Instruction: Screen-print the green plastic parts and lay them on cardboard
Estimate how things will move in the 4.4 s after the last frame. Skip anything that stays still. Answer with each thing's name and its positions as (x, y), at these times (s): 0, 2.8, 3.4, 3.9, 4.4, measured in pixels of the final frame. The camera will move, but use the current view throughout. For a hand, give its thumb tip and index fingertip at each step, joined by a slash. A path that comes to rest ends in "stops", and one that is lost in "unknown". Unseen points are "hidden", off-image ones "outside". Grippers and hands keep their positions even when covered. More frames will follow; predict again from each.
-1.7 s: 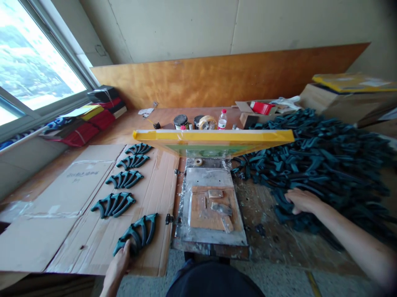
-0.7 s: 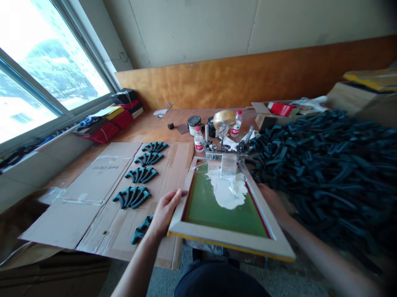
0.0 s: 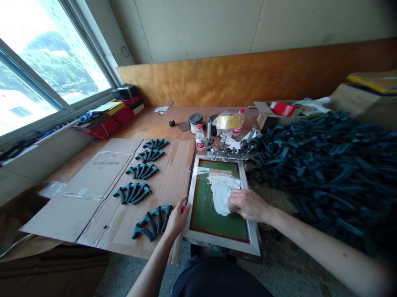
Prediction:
yellow-edged screen printing frame: (220, 202) (226, 144) (226, 144) (226, 144) (227, 196)
ink squeegee: (234, 200) hidden hidden hidden (231, 162)
bunch of green plastic parts: (153, 222) (149, 225) (117, 219) stops
green plastic part: hidden (129, 244) (99, 219) (100, 223) (100, 223)
green plastic part: (142, 232) (139, 233) (108, 216) (107, 221) (107, 221)
left hand: (189, 204)/(187, 197) (168, 223)/(156, 220) (124, 233)/(121, 223) (153, 179)/(153, 172) (181, 177)/(188, 179)

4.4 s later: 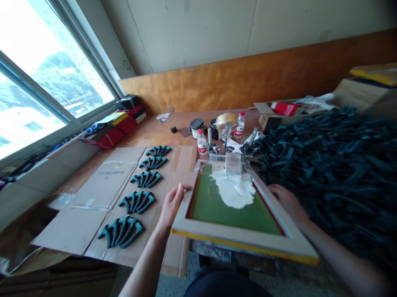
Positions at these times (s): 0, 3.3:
left hand: (183, 185)/(191, 187) (185, 196)/(193, 197)

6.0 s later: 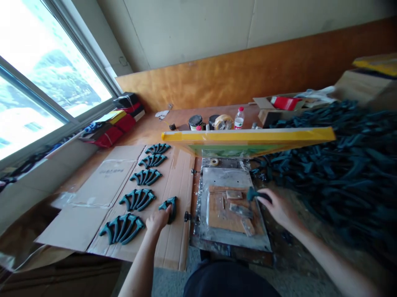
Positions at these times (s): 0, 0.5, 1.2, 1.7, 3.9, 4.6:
yellow-edged screen printing frame: (239, 144) (233, 178) (225, 205) (225, 206) (227, 198) (225, 205)
ink squeegee: (233, 164) (233, 164) (239, 209) (229, 186) (230, 160) (233, 205)
green plastic part: (257, 196) (232, 205) hidden hidden (151, 221) (151, 221)
left hand: (173, 202)/(170, 210) (171, 165)/(189, 168) (194, 207)/(193, 200) (193, 205)/(192, 198) (177, 183)/(189, 182) (194, 208)/(193, 201)
right hand: (260, 196)/(258, 193) (249, 199)/(242, 197) (240, 211)/(238, 217) (232, 194)/(225, 187) unknown

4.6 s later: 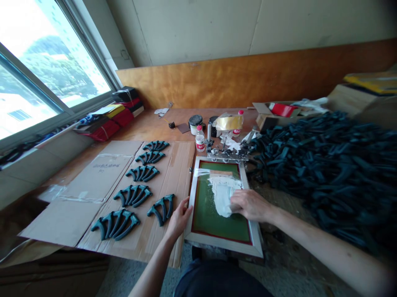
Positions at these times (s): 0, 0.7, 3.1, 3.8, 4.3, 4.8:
yellow-edged screen printing frame: (222, 204) (227, 188) (223, 203) (221, 203) (221, 204) (234, 144)
ink squeegee: (234, 201) (236, 162) (236, 162) (238, 201) (233, 174) hidden
left hand: (191, 206)/(190, 199) (176, 172)/(187, 174) (186, 193)/(190, 189) (191, 207)/(189, 200) (190, 204)/(187, 195) (178, 147)/(188, 146)
right hand: (235, 207)/(235, 210) (251, 167)/(252, 165) (255, 180)/(251, 176) (237, 206)/(236, 210) (229, 179)/(224, 166) (238, 200)/(241, 200)

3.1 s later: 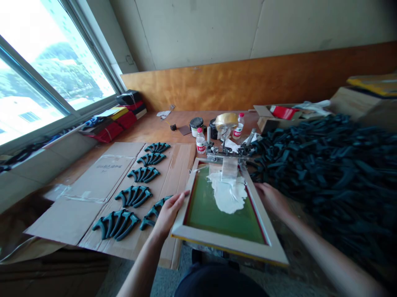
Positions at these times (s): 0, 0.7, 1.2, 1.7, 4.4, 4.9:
yellow-edged screen printing frame: (223, 205) (222, 206) (222, 207) (235, 146) (259, 171) (259, 171)
ink squeegee: (230, 169) (232, 202) (228, 176) hidden (232, 144) (232, 144)
green plastic part: (168, 200) (168, 200) (168, 200) hidden (185, 146) (185, 147)
green plastic part: (160, 205) (160, 205) (160, 205) hidden (181, 146) (181, 146)
green plastic part: (154, 212) (154, 212) (154, 212) hidden (176, 146) (177, 147)
green plastic part: (148, 223) (148, 223) (148, 223) (148, 223) (171, 147) (172, 148)
green plastic part: hidden hidden hidden (228, 203) (167, 150) (168, 149)
left hand: (184, 193)/(189, 190) (190, 209)/(189, 202) (189, 205)/(186, 196) (176, 149)/(187, 148) (185, 152)/(182, 148) (182, 156)/(184, 156)
right hand: (254, 182)/(250, 178) (235, 208)/(234, 212) (228, 181)/(223, 168) (237, 202)/(240, 203) unknown

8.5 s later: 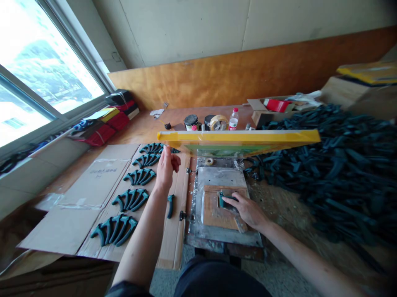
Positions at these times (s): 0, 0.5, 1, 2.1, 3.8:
yellow-edged screen printing frame: (231, 144) (220, 205) (218, 202) (229, 146) (219, 205)
ink squeegee: (228, 142) (228, 142) (231, 207) hidden (225, 174)
green plastic part: (226, 200) hidden hidden (226, 200) (163, 208)
left hand: (167, 150)/(180, 153) (188, 202)/(187, 195) (189, 204)/(187, 196) (178, 158)/(185, 158) (188, 203)/(187, 195)
right hand: (238, 204)/(224, 199) (246, 177)/(245, 170) (236, 208)/(233, 213) (234, 199)/(237, 201) (244, 177)/(244, 168)

